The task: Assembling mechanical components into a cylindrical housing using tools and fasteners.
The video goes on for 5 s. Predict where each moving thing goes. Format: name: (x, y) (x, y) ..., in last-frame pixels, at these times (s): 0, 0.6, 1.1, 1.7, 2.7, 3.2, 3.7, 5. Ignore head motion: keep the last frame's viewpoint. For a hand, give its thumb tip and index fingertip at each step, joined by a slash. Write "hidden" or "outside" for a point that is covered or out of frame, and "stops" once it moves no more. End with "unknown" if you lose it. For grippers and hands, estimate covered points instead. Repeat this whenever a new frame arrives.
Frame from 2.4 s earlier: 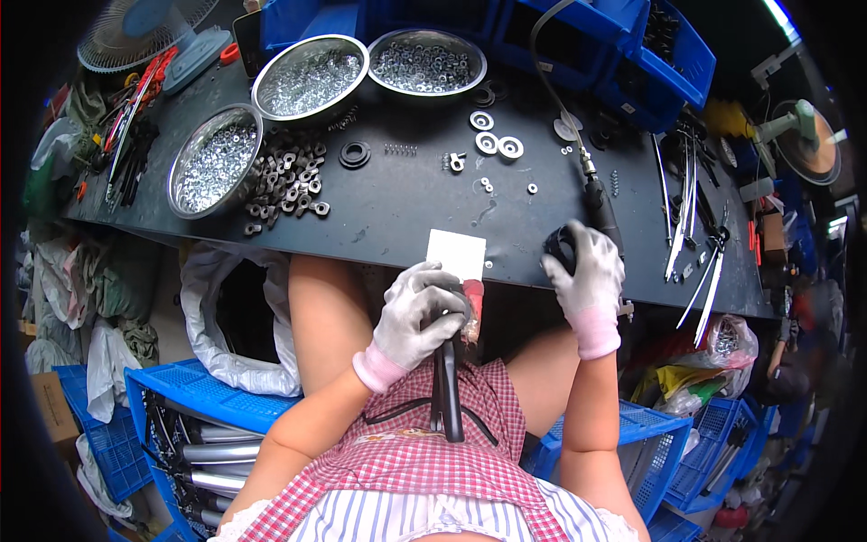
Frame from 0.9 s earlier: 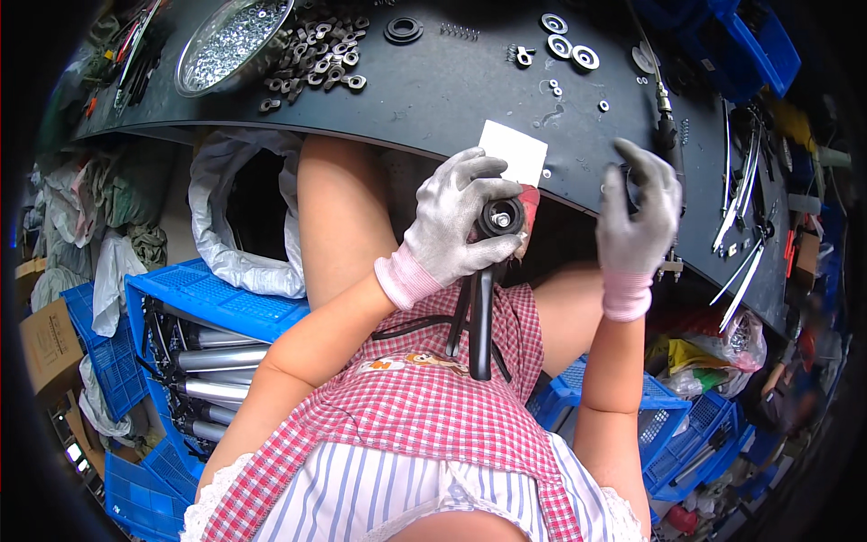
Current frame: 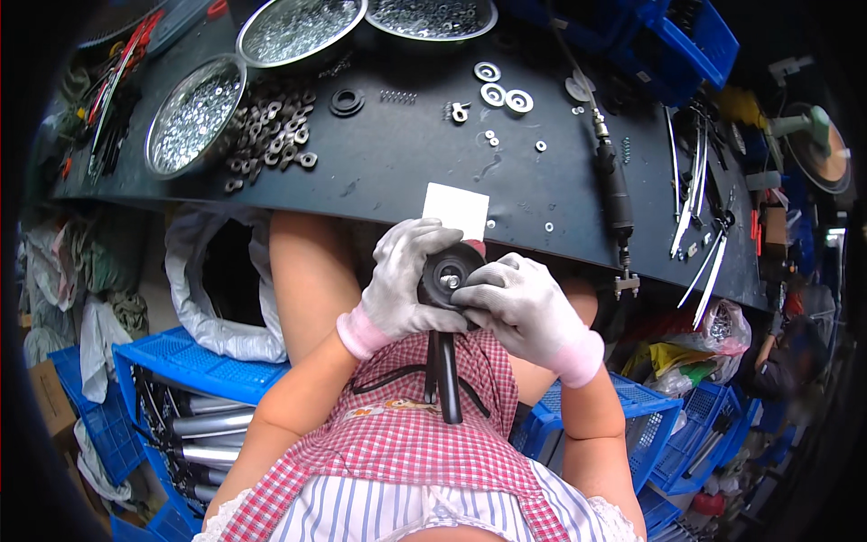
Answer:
black cup housing: (451, 278) (457, 284) (465, 273) (466, 274) (446, 276) (461, 269) (464, 278) (467, 265)
black disc with holes: hidden (626, 110) (448, 281) (462, 273) (450, 280) (454, 273) stops
pneumatic driver with hose: (615, 190) (615, 190) (615, 190) (615, 190) (615, 190) (626, 200) (628, 253) (516, 257)
left hand: (470, 330)/(451, 235) (472, 310)/(455, 246) (484, 293)/(456, 233) (484, 295)/(452, 233) (465, 305)/(438, 238) (476, 291)/(446, 232) (483, 298)/(456, 238) (485, 287)/(453, 230)
right hand: (473, 317)/(469, 301) (619, 110)/(629, 103) (490, 294)/(454, 269) (504, 318)/(474, 293) (479, 324)/(451, 294) (628, 180)/(621, 182) (673, 255)/(671, 200) (469, 249)/(468, 160)

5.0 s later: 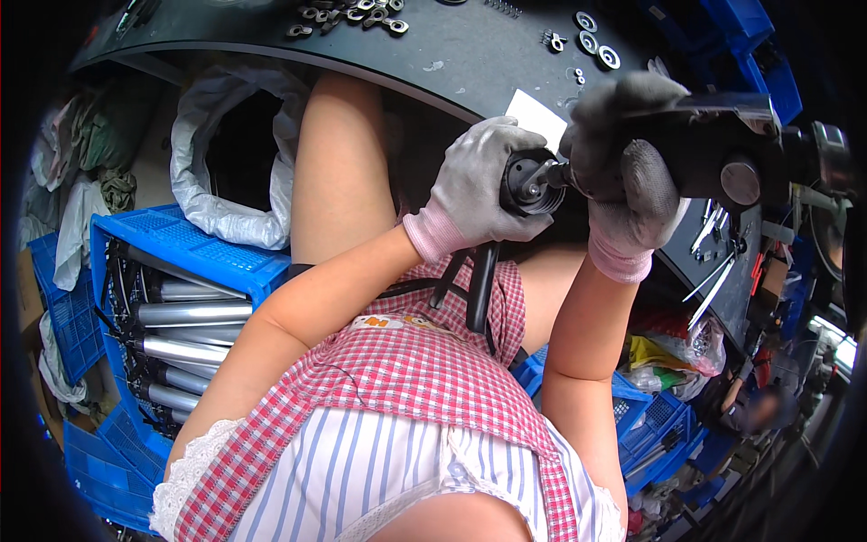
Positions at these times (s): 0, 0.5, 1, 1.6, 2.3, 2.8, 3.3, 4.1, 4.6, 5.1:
black lever handle assembly: (482, 285) (493, 282) (463, 280) (485, 283) (462, 270) stops
black cup housing: (532, 184) (521, 184) (516, 189) (508, 194) (533, 182) (524, 183) stops
black disc with holes: (528, 183) (527, 184) (518, 188) (512, 190) (517, 187) stops
left hand: (542, 212)/(536, 143) (532, 228)/(520, 146) (457, 200)/(460, 186) (465, 201)/(462, 189) (535, 203)/(537, 179) outside outside outside outside (564, 3)/outside
right hand: (621, 140)/(631, 69) (647, 153)/(674, 157) (460, 268)/(474, 210) (461, 233)/(458, 235) (556, 82)/(573, 72) (572, 79)/(579, 73) (581, 78)/(578, 80) stops

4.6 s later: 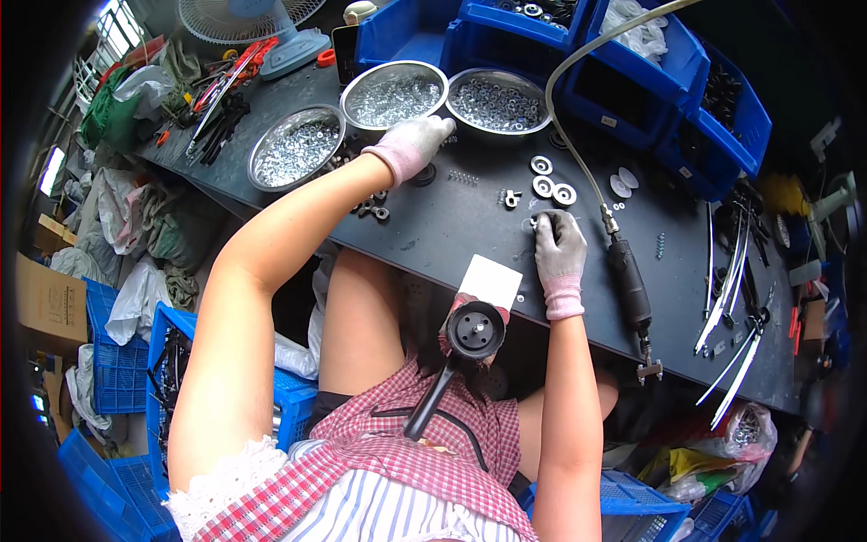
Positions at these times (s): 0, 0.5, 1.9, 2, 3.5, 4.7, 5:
black lever handle assembly: (431, 398) (431, 398) (431, 398) (431, 398) (455, 423) (446, 419) (447, 420)
black cup housing: (475, 329) (475, 329) (475, 329) (475, 329) (494, 327) (485, 332) (486, 333)
handful of metal nuts: (444, 131) (512, 128) (526, 245) (526, 245) (504, 247) stops
small silver nut: hidden hidden (566, 212) (566, 212) (486, 328) (477, 329) (477, 329)
left hand: (434, 143)/(439, 133) (523, 150)/(518, 121) (530, 264)/(523, 251) (530, 263)/(525, 250) (498, 347)/(499, 319) (504, 364)/(484, 279) (504, 366)/(486, 280)
right hand: (541, 217)/(540, 218) (543, 220)/(542, 220) (568, 211)/(559, 211) (569, 211)/(561, 211) (507, 336)/(512, 323) (500, 348)/(515, 323) (516, 343)/(518, 314)

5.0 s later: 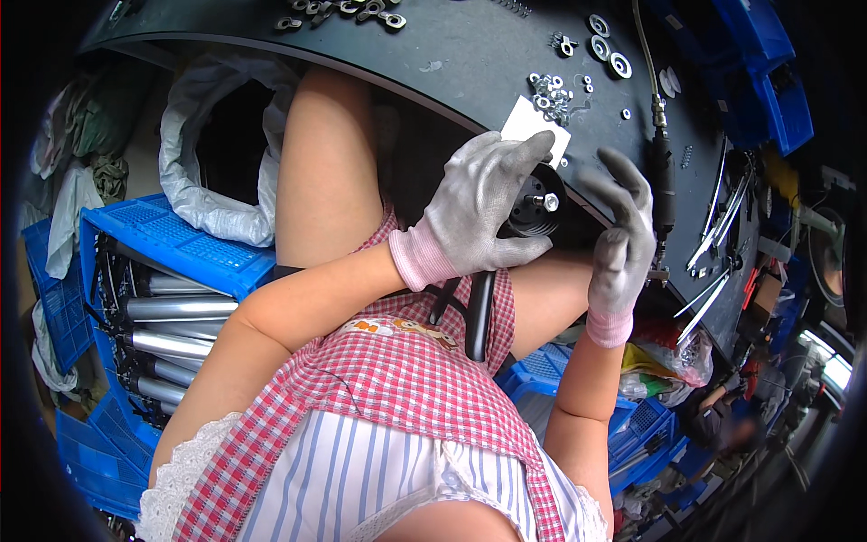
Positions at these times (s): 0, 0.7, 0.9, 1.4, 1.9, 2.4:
black disc with holes: (532, 207) (533, 204) (532, 203) (529, 204) (527, 202) (515, 199)
small silver nut: (550, 202) (550, 202) (550, 202) (550, 202) (543, 198) (532, 200)
right hand: (600, 232)/(576, 186) (611, 236)/(563, 205) (616, 237)/(563, 192) (636, 245)/(555, 188) (605, 254)/(545, 184) (614, 85)/(633, 75)

